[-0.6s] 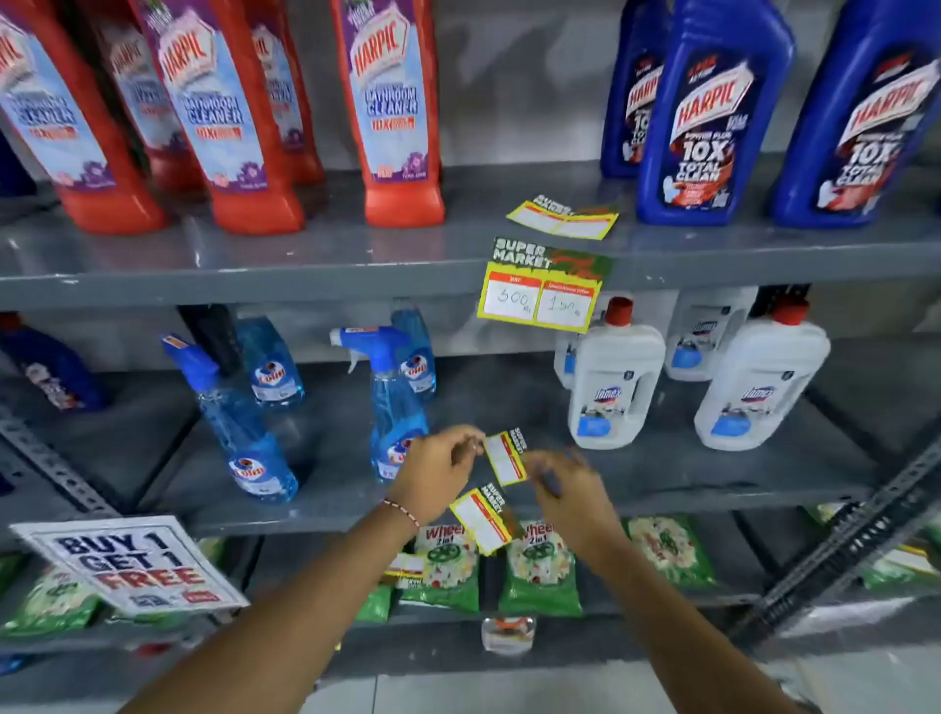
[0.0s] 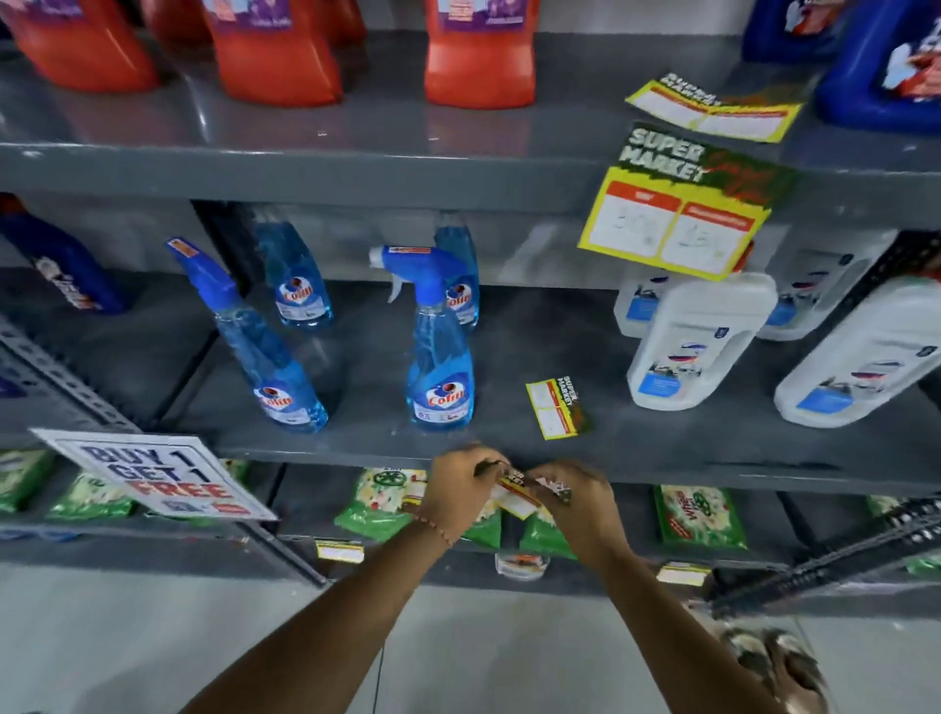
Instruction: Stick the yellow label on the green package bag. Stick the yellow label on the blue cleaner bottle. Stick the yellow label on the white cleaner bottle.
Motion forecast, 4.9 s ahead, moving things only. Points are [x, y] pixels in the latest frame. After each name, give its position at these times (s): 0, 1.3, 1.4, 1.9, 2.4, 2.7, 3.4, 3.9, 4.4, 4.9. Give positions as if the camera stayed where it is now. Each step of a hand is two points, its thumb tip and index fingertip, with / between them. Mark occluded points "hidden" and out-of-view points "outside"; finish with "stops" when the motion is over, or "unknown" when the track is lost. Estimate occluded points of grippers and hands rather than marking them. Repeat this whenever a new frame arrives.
small yellow price label: [520, 492] [374, 475] [364, 473] stops
small yellow price label: [556, 408] [556, 408] [553, 405] [582, 450] [747, 505] [744, 499] [756, 501] hidden hidden hidden
large yellow supermarket label with handwritten prices: [681, 203] [681, 203] [681, 203] [681, 203] [681, 203] [681, 203] [681, 203] [680, 185] [369, 233] [287, 218]
left hand: [493, 471]/[505, 470] [382, 446]/[374, 450] [422, 448]/[421, 449] [559, 417]/[565, 384] [730, 488]/[731, 493] [726, 480]/[727, 487] [673, 408]/[664, 407] [604, 185]/[604, 221] [278, 200]/[279, 213] [179, 165]/[182, 219]
right hand: [530, 488]/[528, 477] [495, 448]/[493, 435] [538, 427]/[564, 418] [598, 442]/[595, 434] [766, 498]/[762, 491] [762, 493]/[763, 491] [771, 444]/[773, 438] [764, 153]/[811, 112] [363, 202]/[356, 169] [231, 166]/[253, 161]

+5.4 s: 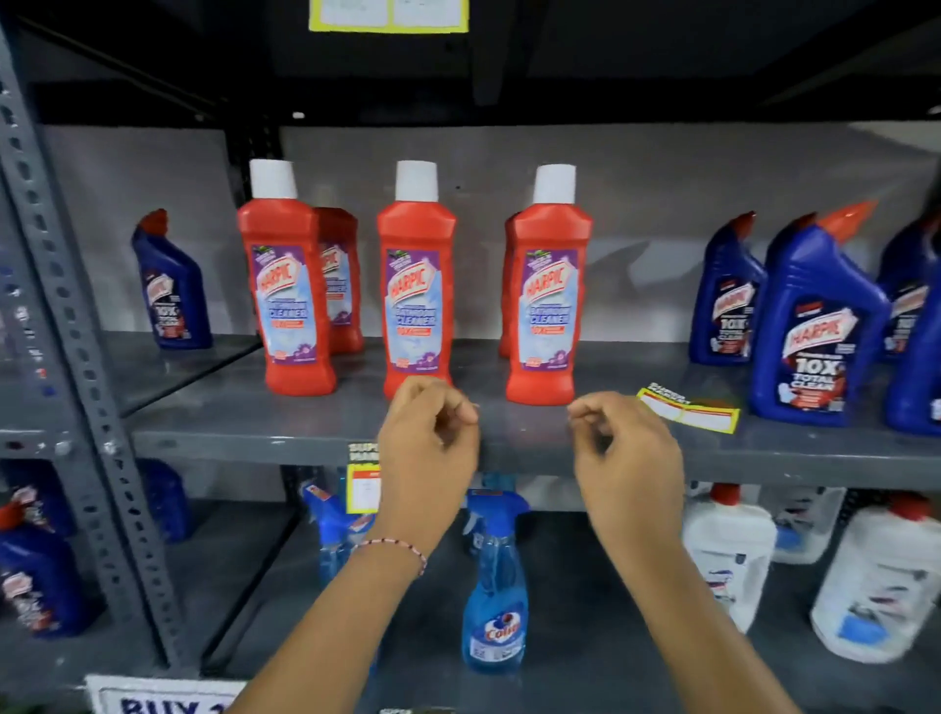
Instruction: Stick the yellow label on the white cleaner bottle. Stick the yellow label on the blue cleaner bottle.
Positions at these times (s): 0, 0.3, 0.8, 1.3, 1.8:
large curled yellow supermarket label: [688, 408] [674, 401] [804, 420] outside outside
left hand: [456, 425]/[467, 422] [649, 391]/[632, 392] [771, 410]/[764, 414] outside/[934, 492] outside/[927, 495]
right hand: [582, 430]/[572, 416] [715, 423]/[706, 413] [848, 412]/[888, 376] outside outside

